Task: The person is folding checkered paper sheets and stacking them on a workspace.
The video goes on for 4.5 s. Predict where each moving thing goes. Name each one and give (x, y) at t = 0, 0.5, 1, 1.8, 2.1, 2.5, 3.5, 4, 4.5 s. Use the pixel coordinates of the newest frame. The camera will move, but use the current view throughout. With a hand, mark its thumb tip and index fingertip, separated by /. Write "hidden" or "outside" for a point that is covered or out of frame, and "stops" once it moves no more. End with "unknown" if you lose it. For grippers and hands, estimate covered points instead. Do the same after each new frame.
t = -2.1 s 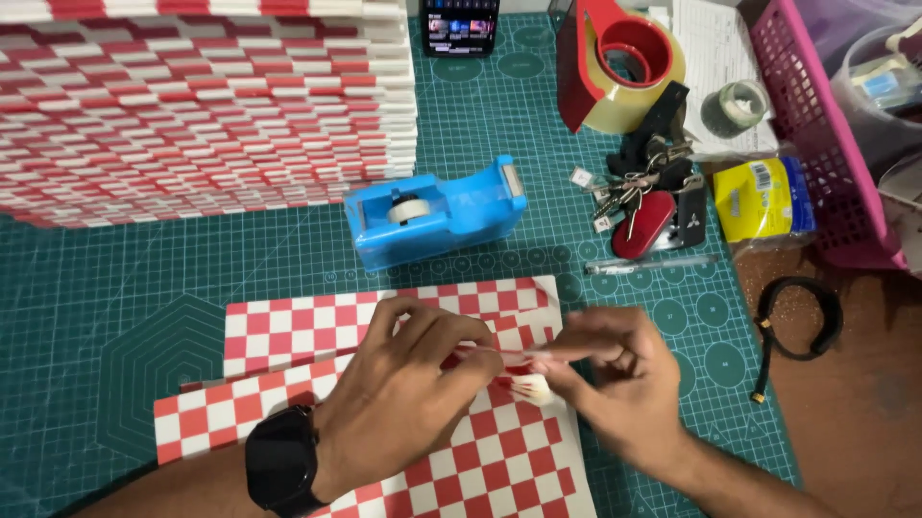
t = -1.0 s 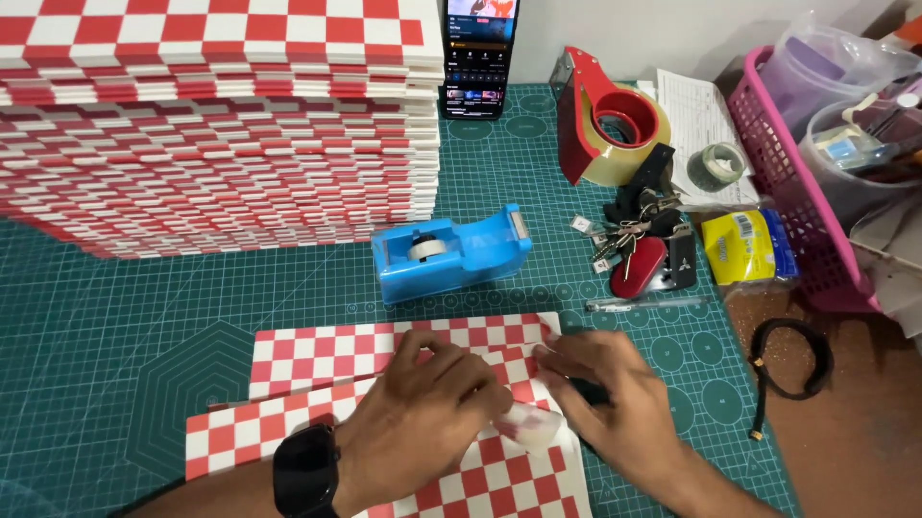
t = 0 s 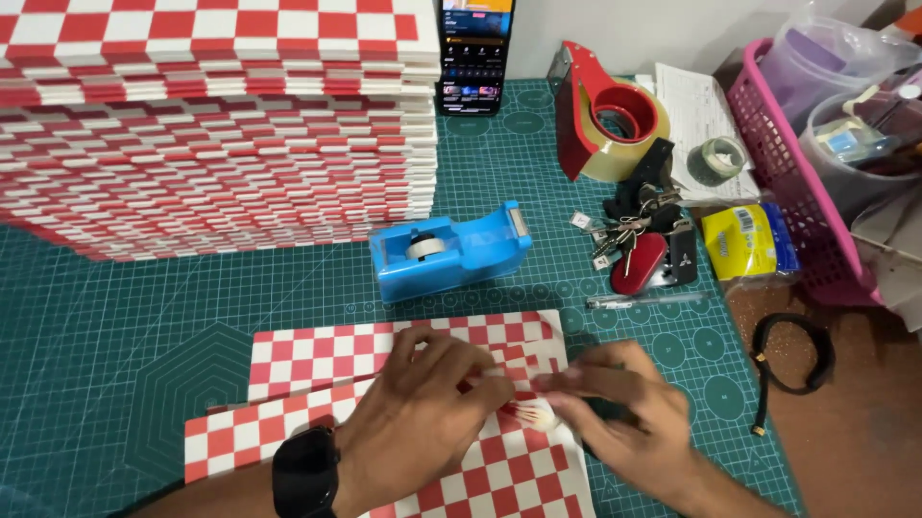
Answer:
left hand: (473, 391)/(491, 399) (479, 392)/(488, 405) (511, 409)/(484, 413) (480, 395)/(491, 412) (482, 400)/(498, 403) (489, 392)/(490, 413) (472, 387)/(489, 393) (483, 392)/(495, 401) (478, 396)/(495, 408)
right hand: (547, 406)/(570, 375) (539, 385)/(553, 355) (544, 387)/(557, 346) (543, 385)/(555, 347) (549, 401)/(566, 368) (543, 383)/(552, 346) (544, 388)/(542, 366) (545, 384)/(553, 346) (551, 418)/(567, 393)

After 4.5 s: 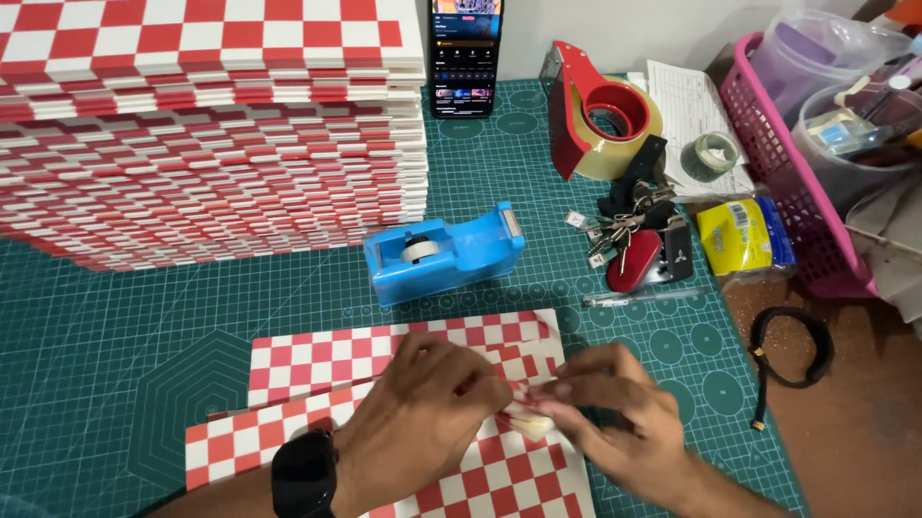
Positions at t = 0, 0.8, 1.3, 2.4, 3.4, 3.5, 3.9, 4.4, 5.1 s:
right hand: (547, 416)/(563, 391) (547, 419)/(558, 391) (536, 385)/(542, 357) (545, 411)/(564, 389) (538, 391)/(553, 348) (538, 391)/(550, 345) (566, 400)/(576, 377) (541, 390)/(551, 350) (551, 390)/(566, 358)

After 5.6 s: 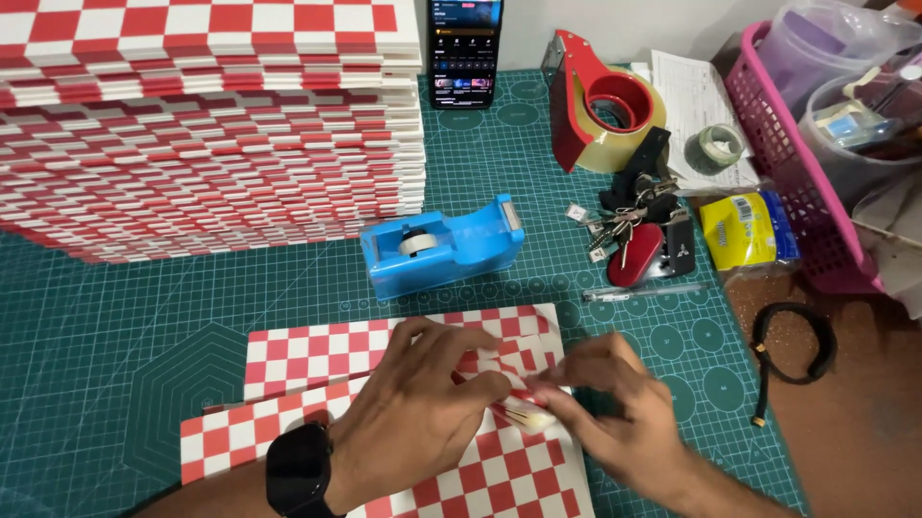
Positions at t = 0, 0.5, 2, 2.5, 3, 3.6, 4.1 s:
right hand: (538, 400)/(554, 376) (541, 386)/(545, 355) (539, 383)/(541, 348) (556, 410)/(559, 392) (535, 386)/(540, 359) (537, 382)/(537, 348) (534, 425)/(547, 390)

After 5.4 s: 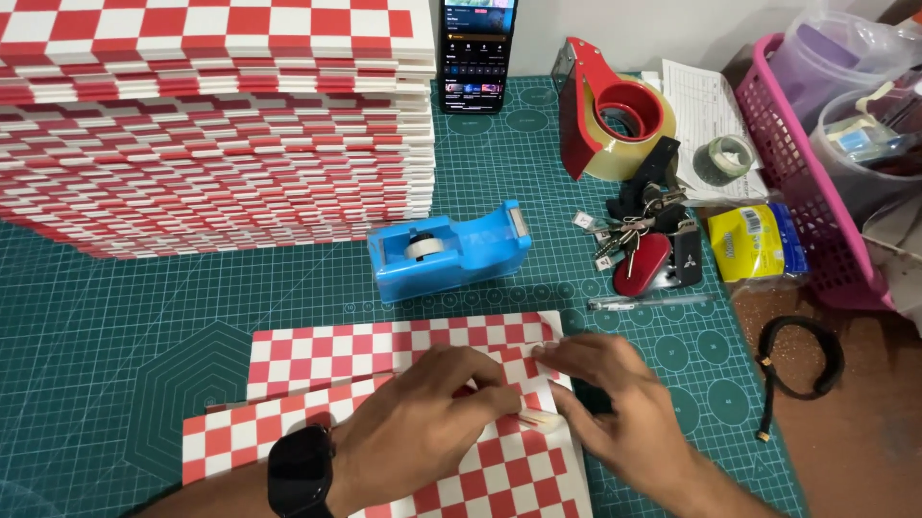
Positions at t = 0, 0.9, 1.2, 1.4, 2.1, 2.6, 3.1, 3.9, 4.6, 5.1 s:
left hand: (476, 406)/(511, 406) (496, 405)/(497, 423) (487, 398)/(500, 414) (486, 405)/(499, 416) (484, 398)/(493, 415) (484, 408)/(484, 416) (489, 401)/(501, 390) (477, 398)/(482, 412) stops
right hand: (548, 395)/(545, 356) (544, 394)/(552, 362) (543, 409)/(561, 381) (565, 407)/(569, 392) (545, 405)/(565, 376) (539, 404)/(548, 370) (549, 396)/(550, 359) (547, 416)/(574, 387) (541, 395)/(563, 360) (575, 400)/(582, 378)

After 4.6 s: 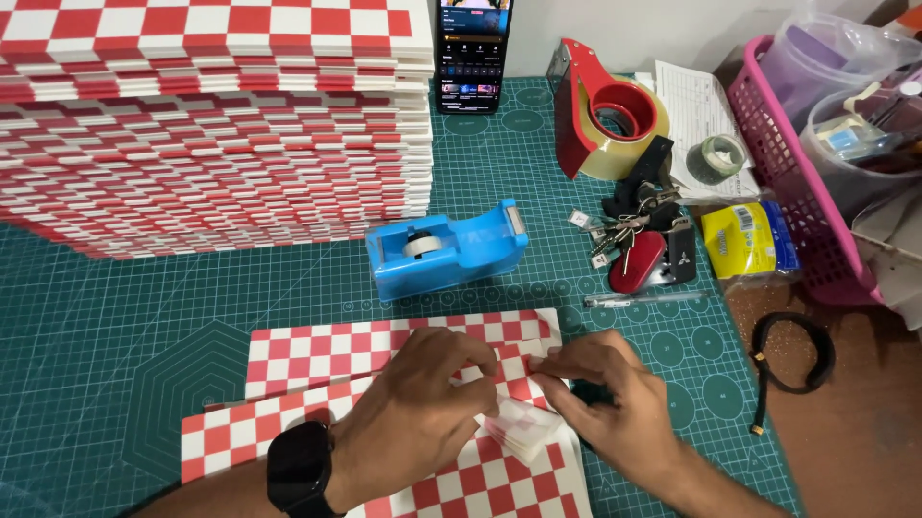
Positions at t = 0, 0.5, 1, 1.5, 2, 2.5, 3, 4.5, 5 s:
left hand: (475, 395)/(481, 411) (479, 398)/(479, 406) (483, 394)/(479, 416) (474, 401)/(476, 411) (471, 408)/(489, 392) (470, 404)/(483, 390) (487, 412)/(478, 431) unknown
right hand: (538, 390)/(560, 355) (572, 393)/(578, 372) (541, 392)/(561, 355) (542, 389)/(560, 348) (541, 388)/(543, 356) (554, 380)/(564, 342) (557, 497)/(549, 380) (612, 508)/(521, 451) (607, 509)/(527, 449)

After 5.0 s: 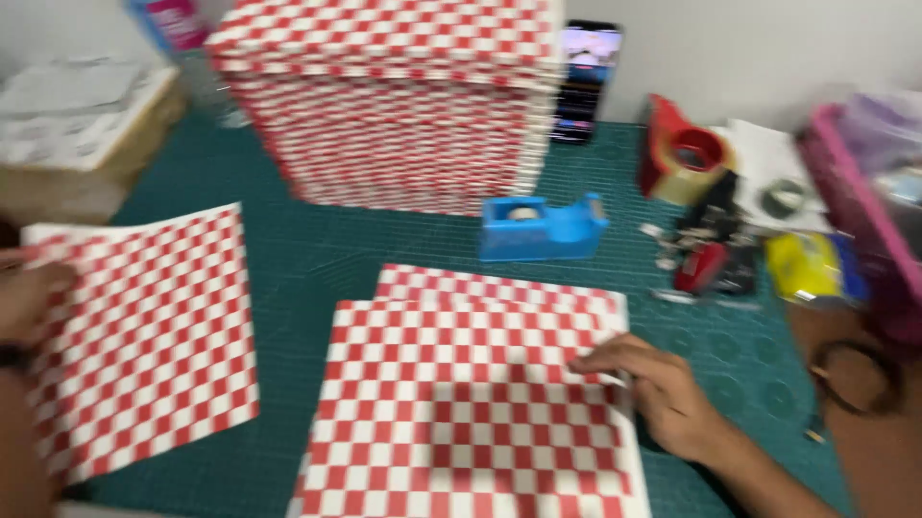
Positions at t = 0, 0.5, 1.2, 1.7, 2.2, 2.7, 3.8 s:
bundle of red-and-white checkered paper sheets: hidden (163, 334) (223, 315) stops
stack of red-and-white checkered paper sheets: (473, 414) (473, 414) (473, 414) (502, 402) (529, 395) (535, 393) (529, 398)
right hand: (640, 388)/(579, 368) (632, 373)/(593, 360) (605, 344)/(615, 307) (597, 352)/(612, 324) (602, 342)/(610, 314) (614, 339)/(623, 310) (595, 340)/(608, 311)

